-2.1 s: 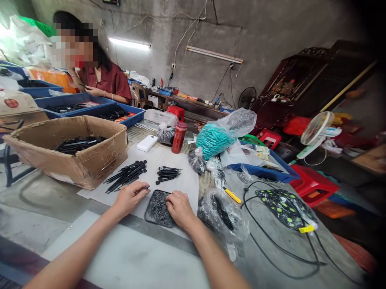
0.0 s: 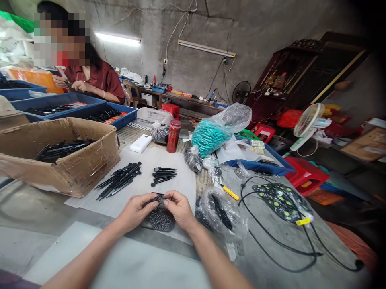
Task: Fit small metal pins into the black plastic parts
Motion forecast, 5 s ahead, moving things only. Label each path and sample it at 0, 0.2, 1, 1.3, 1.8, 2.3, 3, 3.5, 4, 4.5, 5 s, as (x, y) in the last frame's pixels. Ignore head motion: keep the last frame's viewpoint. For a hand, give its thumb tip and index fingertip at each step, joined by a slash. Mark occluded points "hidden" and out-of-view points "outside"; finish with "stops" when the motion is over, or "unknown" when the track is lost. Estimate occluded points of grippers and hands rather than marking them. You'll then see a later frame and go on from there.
black plastic part: (157, 199) (158, 200) (158, 203) (158, 204) (158, 205) (159, 204) (167, 178) (165, 183) stops
black plastic part: hidden hidden hidden hidden hidden hidden hidden hidden hidden (164, 199) (148, 191)
left hand: (157, 203)/(160, 203) (158, 205)/(162, 207) (159, 207)/(162, 210) (159, 207)/(161, 211) (159, 208)/(161, 210) (158, 207)/(161, 208) (161, 181)/(164, 183) (157, 180)/(157, 179) (128, 180)/(125, 183) (164, 204)/(163, 203) (151, 193)/(151, 191)
right hand: (164, 201)/(163, 199) (167, 197)/(168, 198) (166, 197)/(167, 200) (166, 198)/(167, 200) (165, 199)/(165, 203) (166, 198)/(166, 203) (179, 188)/(176, 196) (178, 190)/(176, 197) (177, 191)/(176, 198) (170, 197)/(168, 196) (169, 196)/(166, 198)

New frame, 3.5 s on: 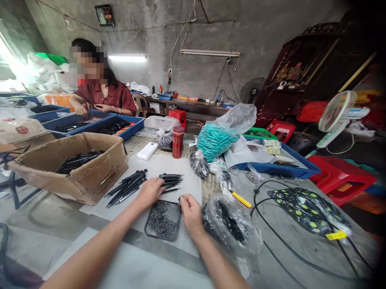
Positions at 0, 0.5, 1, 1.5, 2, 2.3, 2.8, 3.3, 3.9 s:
black plastic part: hidden hidden (168, 206) (151, 199) (150, 196) (152, 196) (157, 204) (157, 202) (163, 206)
left hand: (162, 187)/(162, 185) (135, 187)/(133, 190) (166, 212)/(166, 211) (154, 201)/(155, 198) (155, 201)/(156, 203) (155, 202)/(156, 204) (161, 207)/(161, 212) (161, 206)/(158, 214) (164, 212)/(167, 212)
right hand: (181, 197)/(180, 205) (181, 198)/(180, 206) (174, 204)/(171, 203) (173, 203)/(170, 205) (171, 211)/(169, 213) (172, 210)/(170, 212) (166, 213)/(163, 216) (164, 212)/(162, 216) (173, 205)/(175, 209)

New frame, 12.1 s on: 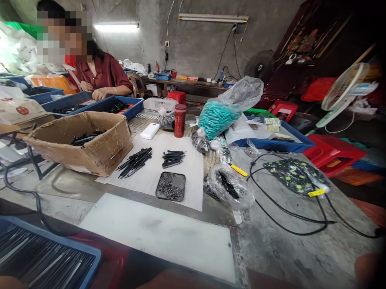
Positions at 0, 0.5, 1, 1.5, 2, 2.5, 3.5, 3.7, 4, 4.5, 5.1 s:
black plastic part: hidden hidden hidden hidden (158, 152) (159, 156) (166, 161) (162, 161) (164, 163) (170, 170) (171, 167)

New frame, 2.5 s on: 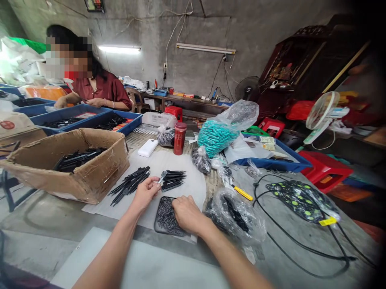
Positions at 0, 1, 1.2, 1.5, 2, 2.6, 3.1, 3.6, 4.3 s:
black plastic part: (160, 180) (167, 186) (164, 186) (166, 189) (172, 197) (173, 193) stops
left hand: (163, 184)/(159, 181) (171, 188)/(166, 187) (169, 185)/(163, 185) (172, 188)/(167, 186) (171, 201)/(174, 198) (173, 198)/(176, 197) stops
right hand: (178, 209)/(175, 210) (180, 191)/(181, 193) (178, 193)/(179, 197) (174, 197)/(175, 200) (179, 192)/(181, 196) (184, 187)/(184, 189) (184, 187)/(184, 189) (184, 187)/(184, 190) (184, 188)/(185, 193)

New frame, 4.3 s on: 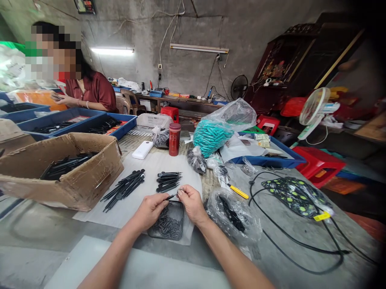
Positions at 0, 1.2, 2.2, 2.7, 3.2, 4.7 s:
black plastic part: (169, 197) (169, 198) (167, 194) (168, 195) (163, 192) (162, 190)
left hand: (167, 201)/(172, 200) (168, 201)/(173, 198) (166, 198)/(170, 193) (167, 199)/(171, 199) (164, 196)/(166, 191) (163, 195)/(163, 190)
right hand: (178, 191)/(179, 195) (179, 190)/(180, 196) (178, 189)/(179, 194) (178, 188)/(178, 193) (167, 205)/(168, 210) (256, 206)/(248, 200)

